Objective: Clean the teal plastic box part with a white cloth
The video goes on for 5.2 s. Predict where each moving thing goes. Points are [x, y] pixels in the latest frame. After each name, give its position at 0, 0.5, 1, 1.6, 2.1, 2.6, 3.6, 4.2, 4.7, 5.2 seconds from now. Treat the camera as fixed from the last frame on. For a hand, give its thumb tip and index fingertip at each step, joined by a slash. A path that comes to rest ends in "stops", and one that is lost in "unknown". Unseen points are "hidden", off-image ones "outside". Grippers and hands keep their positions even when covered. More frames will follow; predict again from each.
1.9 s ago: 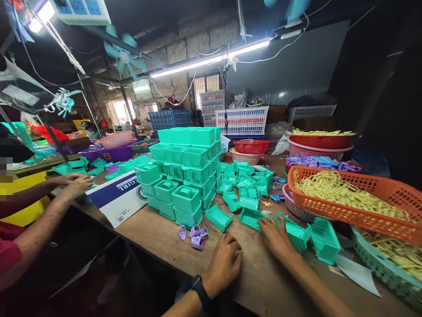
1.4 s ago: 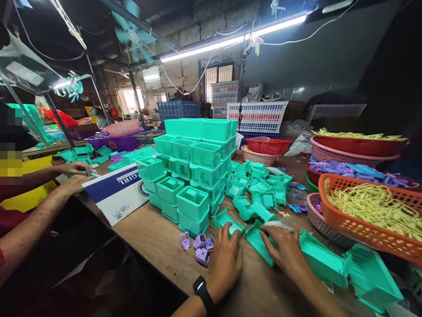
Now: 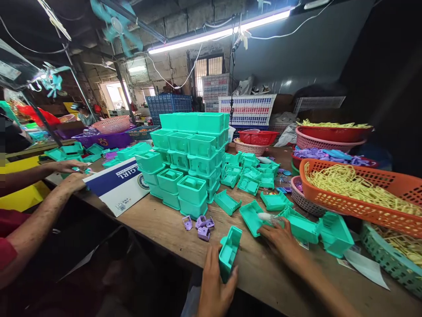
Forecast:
teal plastic box half with inner block: [229, 251] [231, 253] [233, 248] [244, 263] [244, 266] [244, 267] [243, 268] [241, 264] [243, 258] [244, 254]
teal plastic box half: [255, 217] [280, 268] [278, 273] [269, 271] [265, 266] [268, 267] [265, 268] [262, 266] [261, 260] [258, 260]
left hand: [232, 263]/[225, 245] [241, 277]/[228, 244] [249, 291]/[231, 221] [266, 316]/[239, 232] [268, 314]/[241, 236] [266, 310]/[241, 238] outside/[240, 239] [265, 298]/[242, 249] [261, 293]/[242, 247] [257, 287]/[241, 249]
right hand: [265, 232]/[256, 235] [313, 262]/[301, 247] [299, 277]/[287, 269] [277, 314]/[275, 248] [261, 308]/[261, 241] outside/[260, 242] [259, 309]/[267, 246] [262, 296]/[265, 246] [274, 296]/[260, 263] [247, 278]/[239, 284]

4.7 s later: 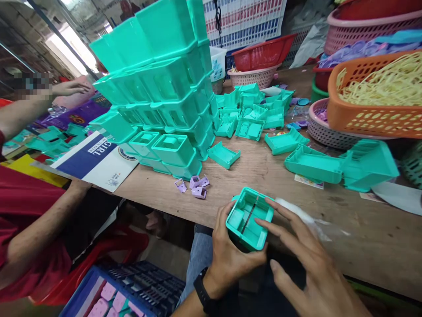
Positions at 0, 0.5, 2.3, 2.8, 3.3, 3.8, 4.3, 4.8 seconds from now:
teal plastic box half with inner block: [241, 214] [242, 209] [261, 217] [267, 216] [279, 219] [281, 215] [271, 219] [267, 209]
teal plastic box half: [258, 224] [258, 224] [273, 237] [277, 237] [296, 248] [299, 246] [287, 248] [278, 234]
left hand: [262, 242]/[239, 203] [257, 238]/[238, 205] [266, 249]/[251, 220] [273, 257]/[245, 205] [295, 277]/[256, 204] [306, 280]/[268, 215] [284, 262]/[261, 213] [272, 248]/[258, 203]
right hand: [276, 250]/[259, 221] [245, 235]/[237, 239] [290, 197]/[259, 200] [301, 201]/[272, 204] [337, 208]/[293, 213] [344, 209]/[302, 208] [274, 270]/[286, 247] [293, 232]/[305, 207]

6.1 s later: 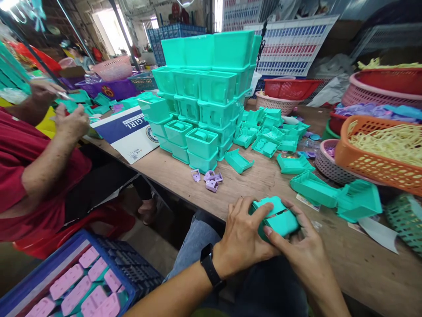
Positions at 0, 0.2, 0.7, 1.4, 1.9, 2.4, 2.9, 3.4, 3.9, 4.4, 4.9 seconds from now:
teal plastic box half with inner block: [270, 207] [270, 206] [271, 207] [272, 207] [271, 211] [270, 213] [272, 214] [266, 218] [265, 214] [267, 216] [269, 217]
teal plastic box half: [282, 224] [283, 223] [283, 224] [283, 224] [280, 230] [276, 233] [275, 234] [270, 238] [274, 235] stops
left hand: [283, 245]/[274, 206] [287, 241]/[274, 207] [285, 247]/[274, 209] [284, 255]/[274, 207] [279, 251]/[270, 208] [278, 249]/[270, 209] [285, 251]/[273, 211] [273, 256]/[269, 210] [262, 252]/[254, 210] [261, 245]/[254, 215] [261, 248]/[256, 209]
right hand: [265, 222]/[278, 202] [266, 222]/[279, 202] [266, 221]/[281, 201] [264, 226]/[282, 201] [280, 221]/[285, 197] [290, 202]/[269, 205] [292, 207]/[270, 206] [286, 210]/[267, 204] [304, 207]/[286, 198] [307, 210]/[271, 207] [304, 214]/[276, 209]

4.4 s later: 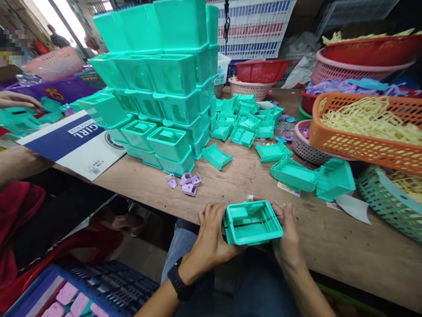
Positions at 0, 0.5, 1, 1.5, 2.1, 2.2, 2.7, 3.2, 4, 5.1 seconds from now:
teal plastic box half with inner block: [249, 213] [251, 214] [245, 208] [244, 208] [243, 208] [243, 209] [244, 207] [245, 205] [259, 207] [247, 235]
teal plastic box half: [256, 232] [257, 234] [247, 231] [246, 231] [245, 231] [245, 232] [246, 230] [245, 230] [273, 220] [253, 276]
left hand: [246, 245]/[237, 215] [246, 250]/[238, 208] [237, 236]/[239, 207] [237, 233]/[239, 208] [234, 234]/[238, 208] [234, 234]/[238, 209] [237, 233]/[238, 208] [237, 230]/[240, 210] [236, 225]/[237, 209] [243, 280]/[231, 217]
right hand: [287, 202]/[253, 202] [285, 206]/[259, 203] [234, 229]/[238, 218] [233, 224]/[229, 229] [234, 220]/[231, 226] [232, 220]/[230, 227] [233, 224]/[233, 223] [235, 222]/[229, 228] [219, 206]/[226, 208] outside/[264, 226]

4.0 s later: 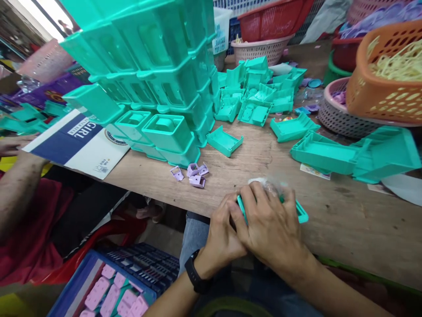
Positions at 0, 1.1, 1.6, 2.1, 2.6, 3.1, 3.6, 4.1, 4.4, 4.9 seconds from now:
teal plastic box half with inner block: [280, 199] [268, 240] [292, 232] [278, 218] [289, 227] [251, 221] [260, 229] [274, 225] [271, 218] [250, 200]
teal plastic box half: [299, 214] [280, 294] [310, 283] [291, 254] [297, 263] [269, 244] [280, 261] [279, 260] [279, 251] [270, 245]
left hand: [252, 220]/[252, 201] [265, 287]/[246, 215] [300, 311]/[244, 203] [294, 276]/[250, 197] [310, 299]/[267, 197] [294, 265]/[259, 195] [286, 270]/[253, 197] [295, 266]/[275, 216] [291, 257]/[275, 216] [259, 284]/[228, 198]

